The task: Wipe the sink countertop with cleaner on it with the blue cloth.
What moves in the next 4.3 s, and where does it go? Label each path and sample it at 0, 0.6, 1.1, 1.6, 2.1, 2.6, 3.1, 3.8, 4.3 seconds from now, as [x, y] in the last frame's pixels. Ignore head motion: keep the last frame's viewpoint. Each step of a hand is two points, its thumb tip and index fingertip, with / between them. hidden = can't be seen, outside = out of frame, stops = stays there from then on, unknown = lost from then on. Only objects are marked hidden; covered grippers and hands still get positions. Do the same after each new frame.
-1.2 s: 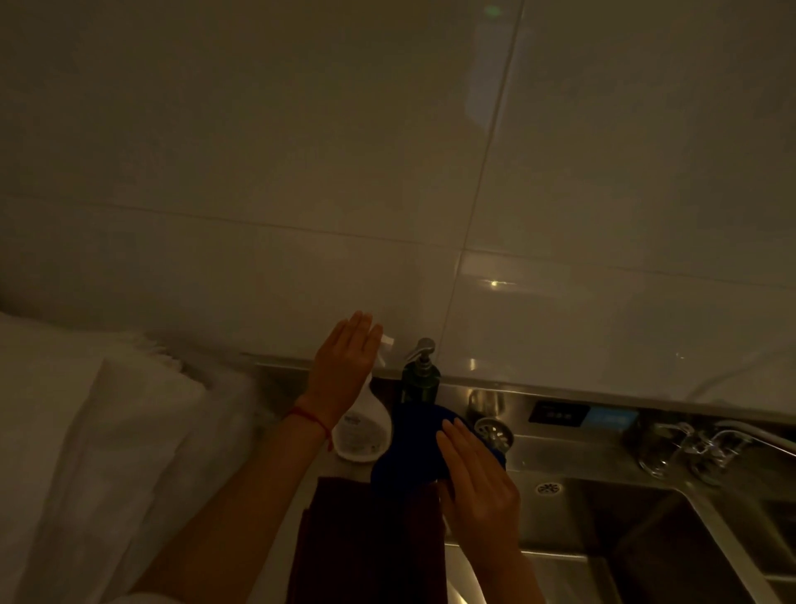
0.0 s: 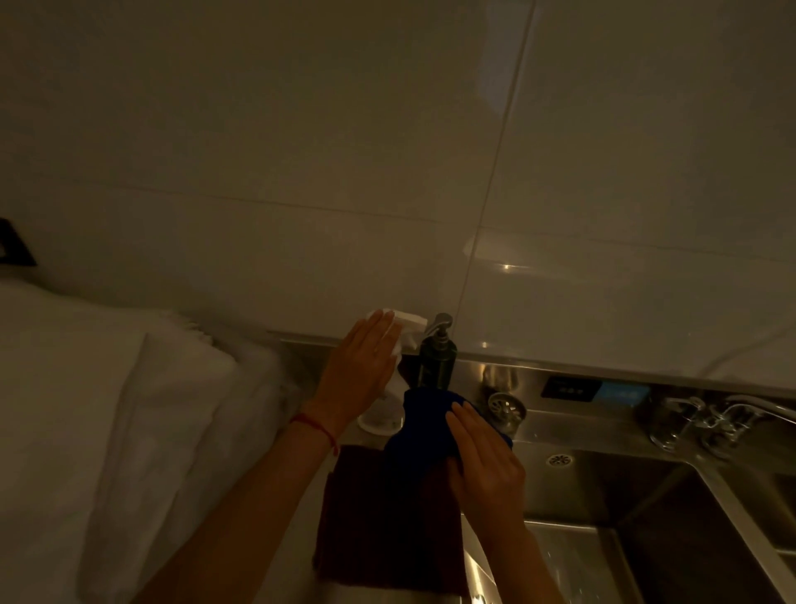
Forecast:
blue cloth: [429, 430] [426, 464] [423, 518] [418, 578] outside outside outside outside outside
left hand: [384, 366]/[387, 327] [418, 512]/[413, 448] [407, 566]/[408, 501] outside/[396, 562] outside outside outside outside outside
right hand: [456, 437]/[452, 414] [441, 475]/[442, 450] [434, 539]/[435, 509] outside/[437, 581] outside outside outside outside outside

